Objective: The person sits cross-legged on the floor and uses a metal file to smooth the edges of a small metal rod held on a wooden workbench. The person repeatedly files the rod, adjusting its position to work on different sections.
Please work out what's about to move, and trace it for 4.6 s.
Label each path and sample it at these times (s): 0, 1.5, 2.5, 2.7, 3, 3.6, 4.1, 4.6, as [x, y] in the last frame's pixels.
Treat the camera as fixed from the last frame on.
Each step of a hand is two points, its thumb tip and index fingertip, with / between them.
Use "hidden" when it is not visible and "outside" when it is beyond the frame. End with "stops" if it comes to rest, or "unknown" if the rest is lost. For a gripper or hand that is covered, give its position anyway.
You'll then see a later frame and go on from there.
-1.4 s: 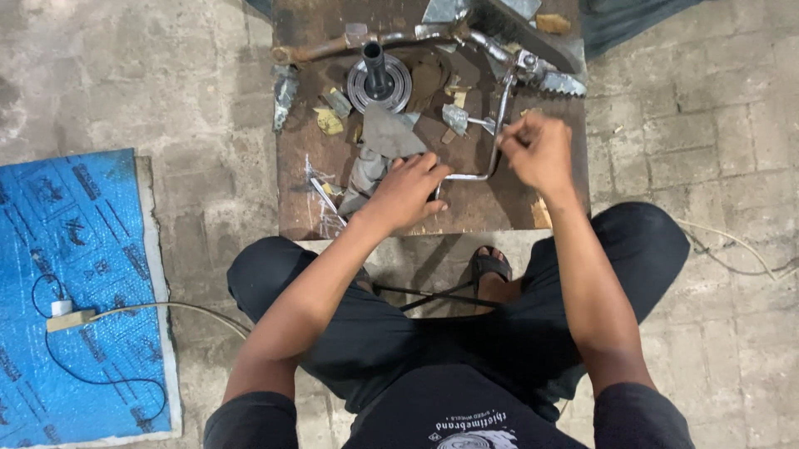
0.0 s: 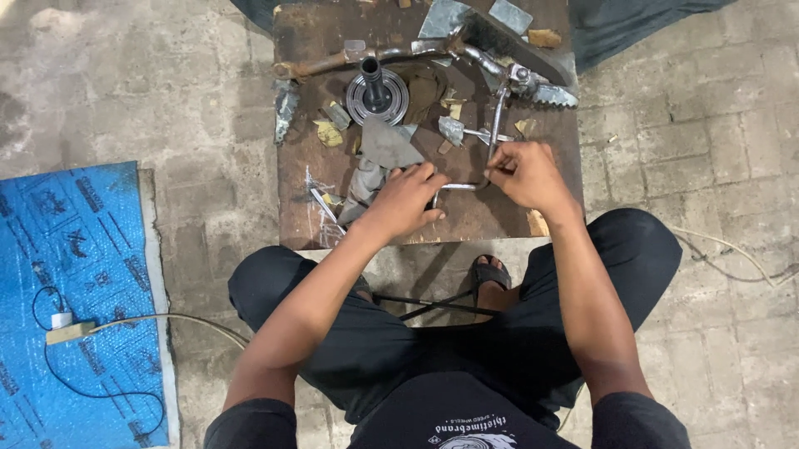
small piece of sandpaper: [489, 172] [491, 168] [489, 176] [494, 153] [496, 160] [492, 165] [496, 154] [493, 169]
right hand: [490, 173]/[490, 166] [492, 169]/[491, 162] [491, 178]/[489, 169] [496, 160]/[494, 153] [493, 166]/[492, 159] [493, 169]/[493, 162] [501, 158]/[500, 151] [494, 170]/[493, 162]

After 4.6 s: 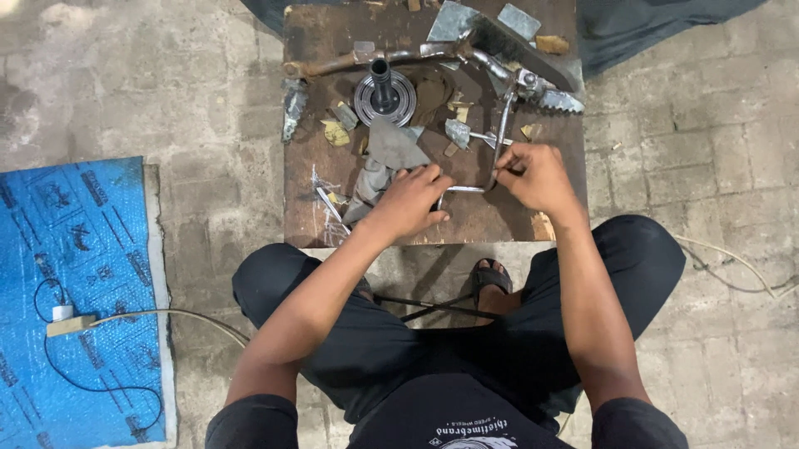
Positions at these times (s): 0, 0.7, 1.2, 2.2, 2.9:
right hand: [498, 173]/[498, 166] [495, 179]/[492, 168] [499, 171]/[497, 161] [497, 173]/[497, 165] [494, 190]/[493, 182]

